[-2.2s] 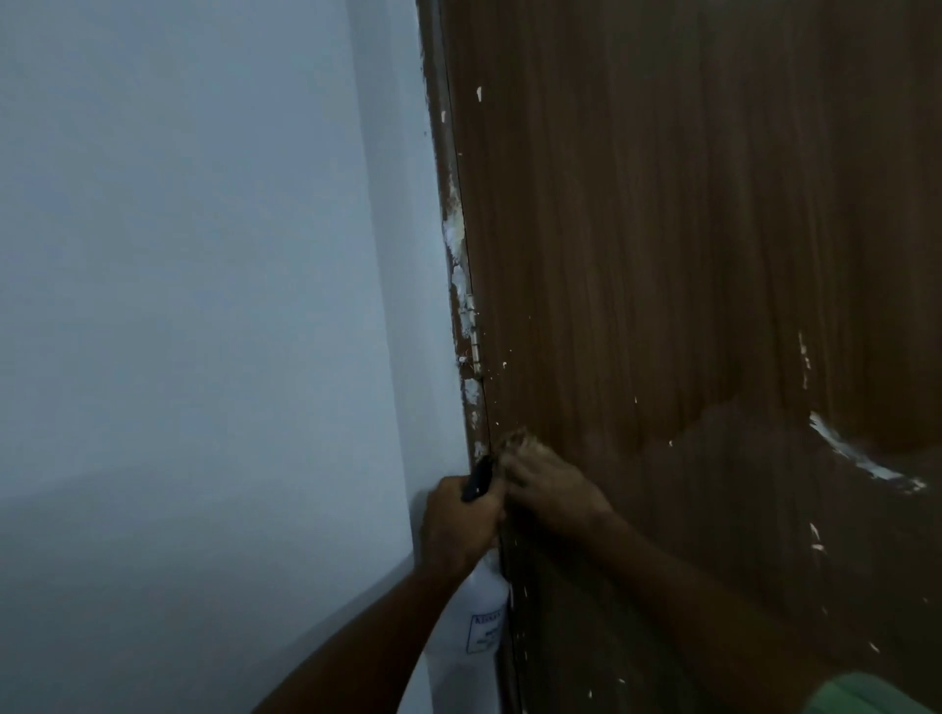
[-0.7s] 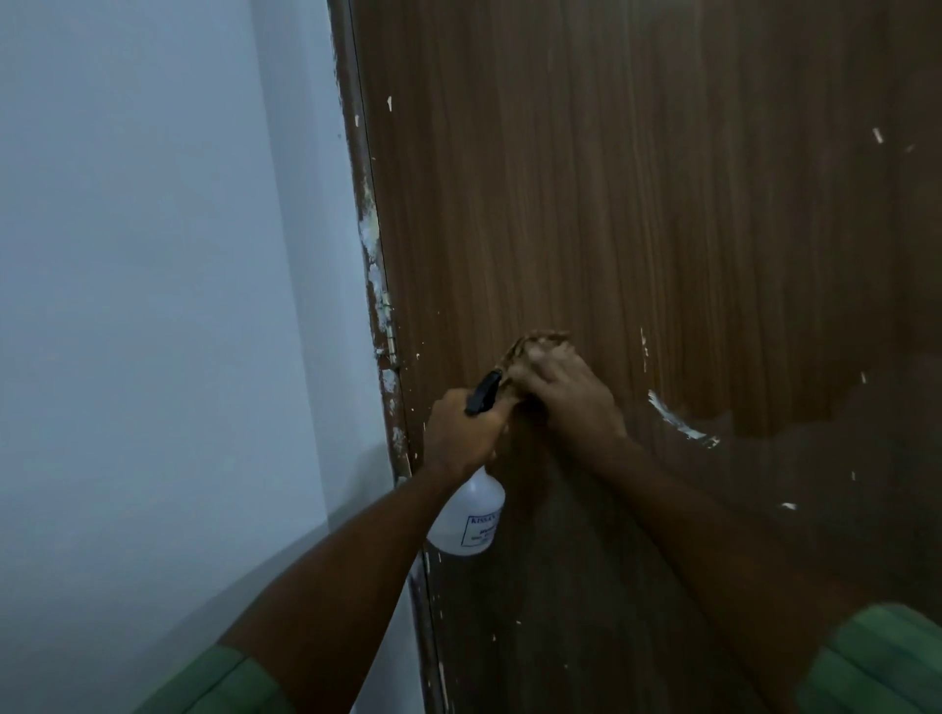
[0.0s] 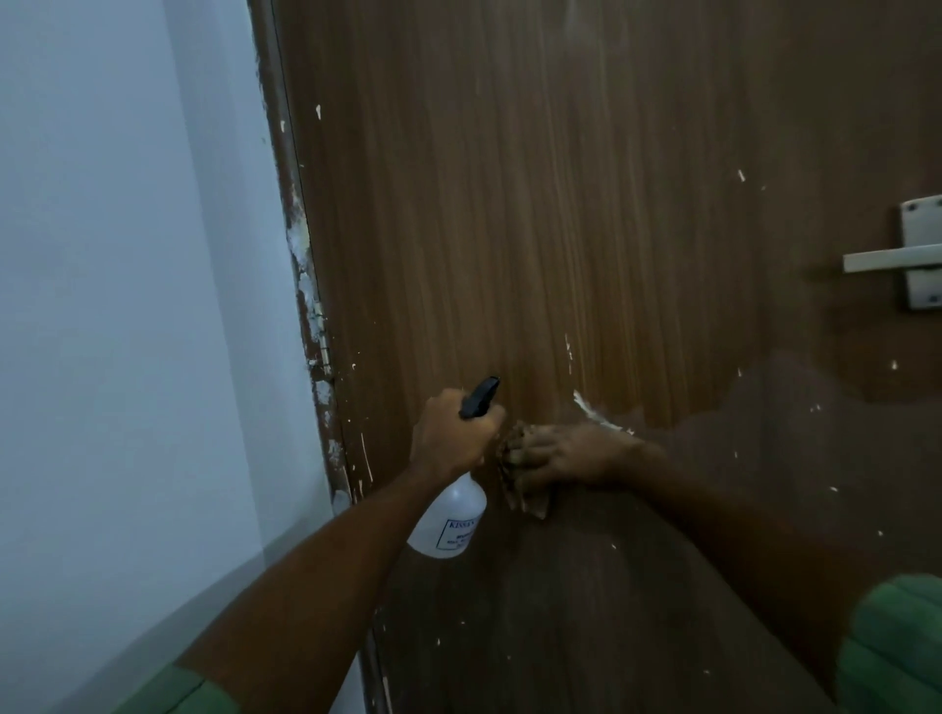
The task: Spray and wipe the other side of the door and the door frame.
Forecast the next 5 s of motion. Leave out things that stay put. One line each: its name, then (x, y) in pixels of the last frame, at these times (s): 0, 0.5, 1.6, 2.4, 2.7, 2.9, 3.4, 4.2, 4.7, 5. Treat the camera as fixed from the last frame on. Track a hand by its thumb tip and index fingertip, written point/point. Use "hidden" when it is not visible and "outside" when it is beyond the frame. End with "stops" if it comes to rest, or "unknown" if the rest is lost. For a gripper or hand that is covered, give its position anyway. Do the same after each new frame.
white spray bottle with black nozzle: (455, 501) (464, 533) (593, 530) (672, 503) (702, 509) (718, 487) (793, 514) (862, 625) (840, 628) (829, 647)
tan checked cloth: (520, 468) (544, 403) (651, 335) (742, 359) (772, 470) (826, 333) (880, 408) (930, 389) (935, 467) (913, 572)
left hand: (492, 411)/(487, 428) (510, 435)/(505, 454) (627, 425)/(619, 455) (725, 407)/(715, 433) (759, 414)/(744, 440) (778, 391)/(771, 415) (854, 407)/(845, 432) (941, 516)/(911, 536) (895, 521)/(890, 545) (876, 536)/(872, 559)
right hand: (560, 473)/(511, 469) (574, 431)/(537, 397) (669, 386)/(645, 339) (779, 394)/(727, 364) (833, 496)/(768, 477) (852, 385)/(824, 334) (895, 465)/(874, 409) outside outside outside/(926, 565)

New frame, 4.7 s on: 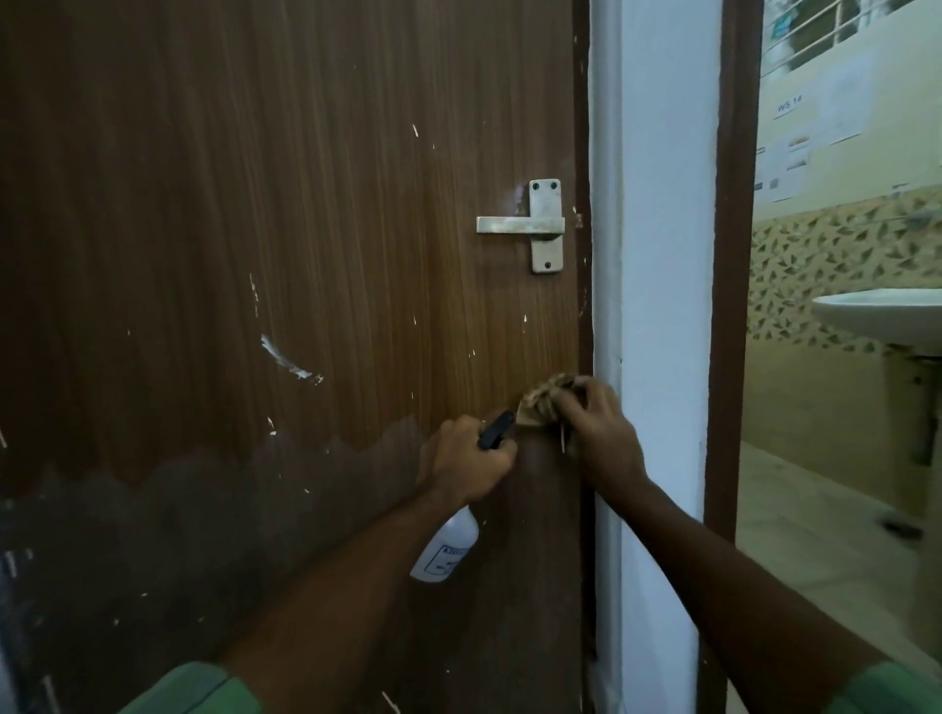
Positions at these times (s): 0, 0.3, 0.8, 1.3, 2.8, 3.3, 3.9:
white spray bottle with black nozzle: (453, 531) (447, 548) (443, 575) (397, 610) (232, 612) (192, 612) (127, 637)
tan checked cloth: (546, 399) (528, 481) (498, 453) (470, 431) (348, 396) (296, 394) hidden
left hand: (508, 442)/(496, 460) (497, 456)/(489, 474) (479, 473)/(469, 502) (424, 512)/(417, 534) (288, 507)/(267, 540) (240, 505)/(229, 530) (189, 524)/(173, 553)
right hand: (564, 424)/(559, 393) (541, 509)/(536, 474) (486, 489)/(486, 452) (487, 463)/(486, 424) (359, 428)/(361, 397) (297, 438)/(292, 392) (252, 554)/(206, 524)

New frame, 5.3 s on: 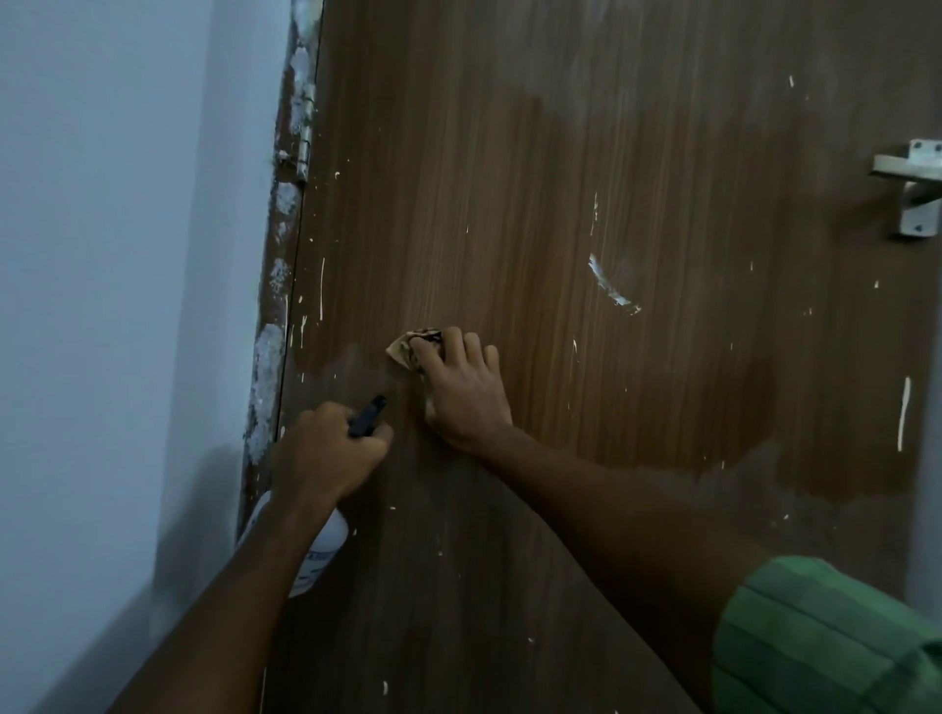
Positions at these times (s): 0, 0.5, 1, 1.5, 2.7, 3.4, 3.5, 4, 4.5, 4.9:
white spray bottle with black nozzle: (321, 536) (297, 533) (291, 519) (281, 536) (258, 596) (246, 568) (240, 569) (242, 594) (278, 602) (328, 608)
tan checked cloth: (417, 347) (370, 376) hidden hidden (284, 437) (302, 424) (305, 422) (297, 418) (342, 439) (379, 455)
left hand: (385, 424)/(367, 451) (341, 417)/(330, 446) (332, 394)/(322, 426) (324, 409)/(311, 444) (304, 459)/(294, 492) (268, 446)/(268, 477) (265, 444)/(264, 477) (278, 459)/(275, 494) (324, 473)/(316, 504) (370, 480)/(363, 510)
right hand: (418, 392)/(421, 343) (385, 427)/(366, 367) (377, 487)/(328, 455) (353, 440)/(314, 404) (303, 461)/(277, 429) (305, 508)/(282, 462) (314, 485)/(307, 427) (304, 472)/(300, 420) (351, 567)/(318, 518) (368, 515)/(377, 454)

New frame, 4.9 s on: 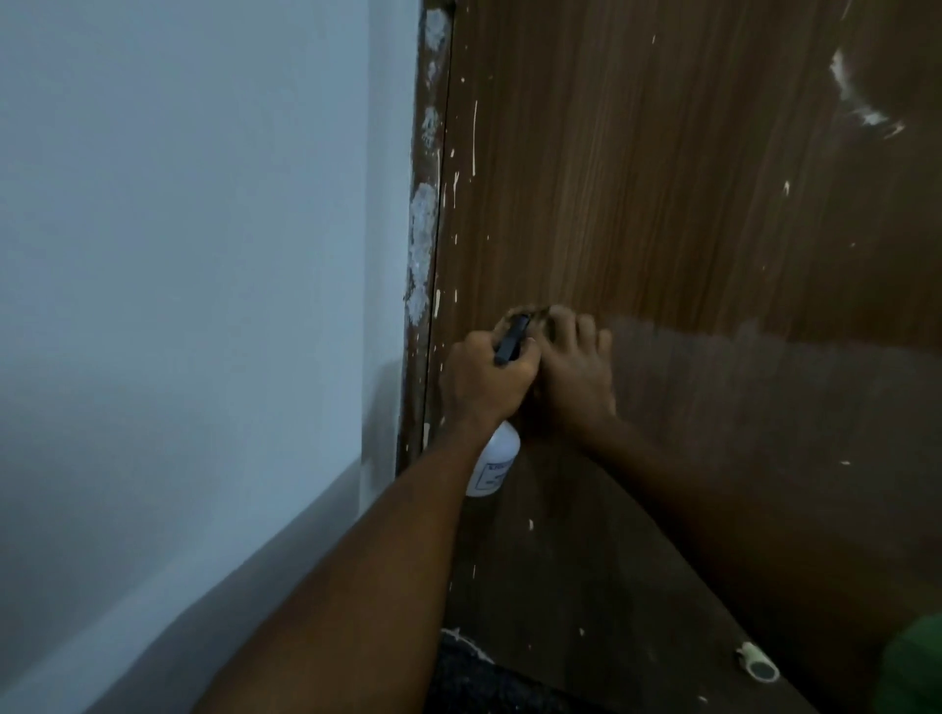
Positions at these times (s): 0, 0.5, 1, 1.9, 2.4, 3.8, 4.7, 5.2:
white spray bottle with black nozzle: (496, 446) (525, 438) (560, 454) (669, 482) (704, 501) (857, 501) (924, 471) (925, 486)
tan checked cloth: (533, 319) (581, 353) (625, 376) (781, 364) (800, 447) outside outside outside
left hand: (532, 337)/(525, 366) (561, 337)/(553, 364) (617, 358)/(595, 381) (748, 390)/(725, 409) (795, 414)/(778, 430) outside outside outside
right hand: (521, 376)/(531, 317) (575, 402)/(585, 350) (617, 430)/(633, 370) (770, 421)/(781, 360) (815, 491)/(804, 439) outside outside outside

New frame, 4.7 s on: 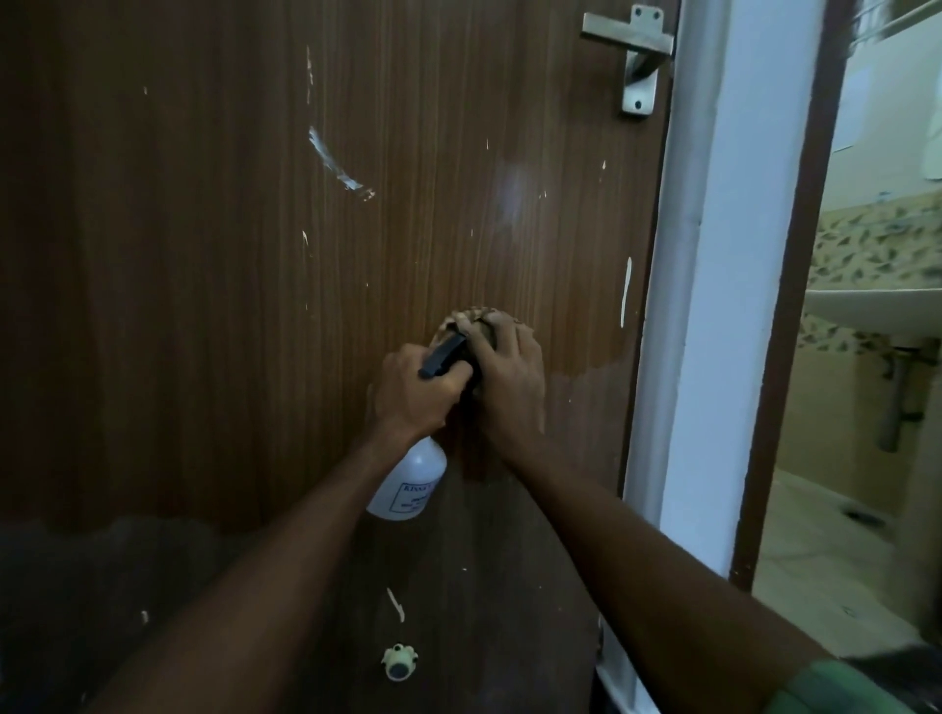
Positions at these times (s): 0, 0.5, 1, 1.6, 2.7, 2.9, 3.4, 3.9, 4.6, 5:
white spray bottle with black nozzle: (415, 464) (419, 475) (465, 489) (539, 483) (461, 631) (452, 644) (470, 622) (431, 623) (397, 646) (343, 657)
tan checked cloth: (468, 325) (513, 366) (558, 420) (610, 386) (573, 437) (568, 443) (566, 532) (534, 520) (494, 534) (455, 497)
left hand: (465, 360)/(458, 384) (482, 374)/(473, 400) (528, 398)/(516, 422) (603, 386)/(585, 413) (531, 546)/(503, 566) (523, 562)/(493, 582) (540, 536)/(513, 560) (499, 534)/(472, 557) (469, 548)/(441, 576) (425, 554)/(393, 582)
right hand: (463, 371)/(474, 321) (516, 405)/(519, 358) (574, 461)/(568, 407) (596, 424)/(602, 381) (584, 462)/(592, 425) (576, 479)/(587, 436) (584, 551)/(571, 512) (543, 545)/(541, 491) (499, 574)/(484, 527) (463, 536)/(456, 490)

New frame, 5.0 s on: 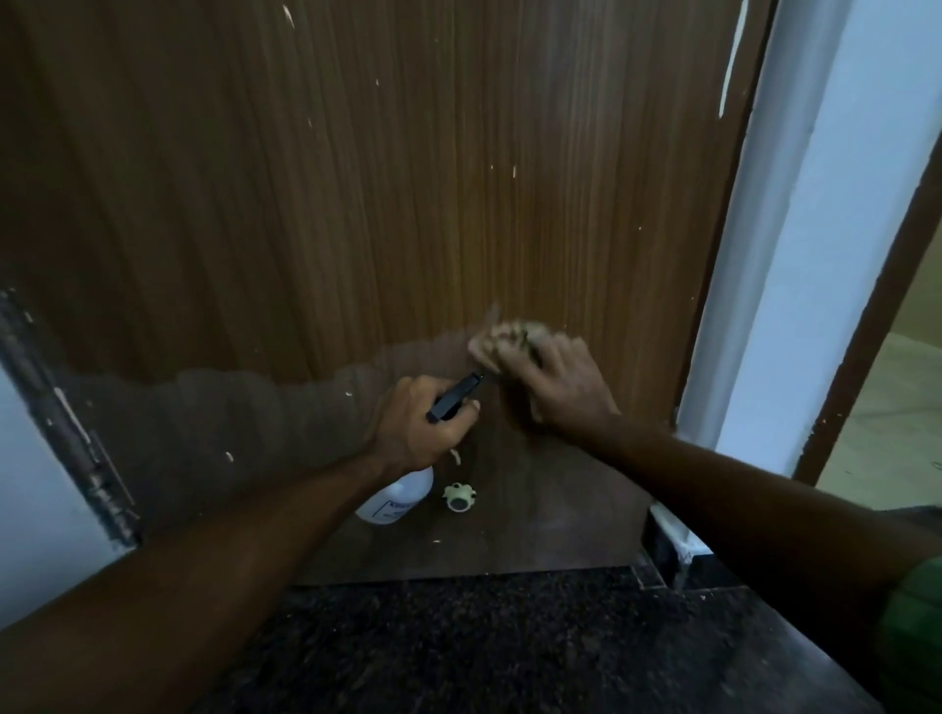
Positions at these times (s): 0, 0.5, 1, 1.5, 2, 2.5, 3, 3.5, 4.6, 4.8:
white spray bottle with black nozzle: (400, 489) (367, 488) (319, 512) (269, 534) (197, 572) (151, 566) (111, 576) (53, 596) (24, 574) (59, 620)
tan checked cloth: (503, 346) (467, 371) (419, 405) (367, 433) (337, 349) (240, 343) (182, 377) (143, 429) (50, 388) (64, 431)
left hand: (473, 400)/(442, 426) (428, 395)/(407, 421) (381, 417)/(370, 440) (329, 435)/(312, 462) (277, 463)/(249, 488) (228, 451)/(199, 480) (165, 452)/(148, 484) (106, 464)/(93, 495) (31, 450)/(16, 485) (82, 497)/(74, 528)
right hand: (514, 385)/(504, 338) (466, 402)/(443, 367) (421, 450)/(391, 416) (365, 462)/(345, 440) (361, 384)/(346, 338) (276, 393)/(257, 340) (222, 426)/(197, 371) (174, 467)/(133, 434) (103, 428)/(60, 377) (113, 456)/(81, 420)

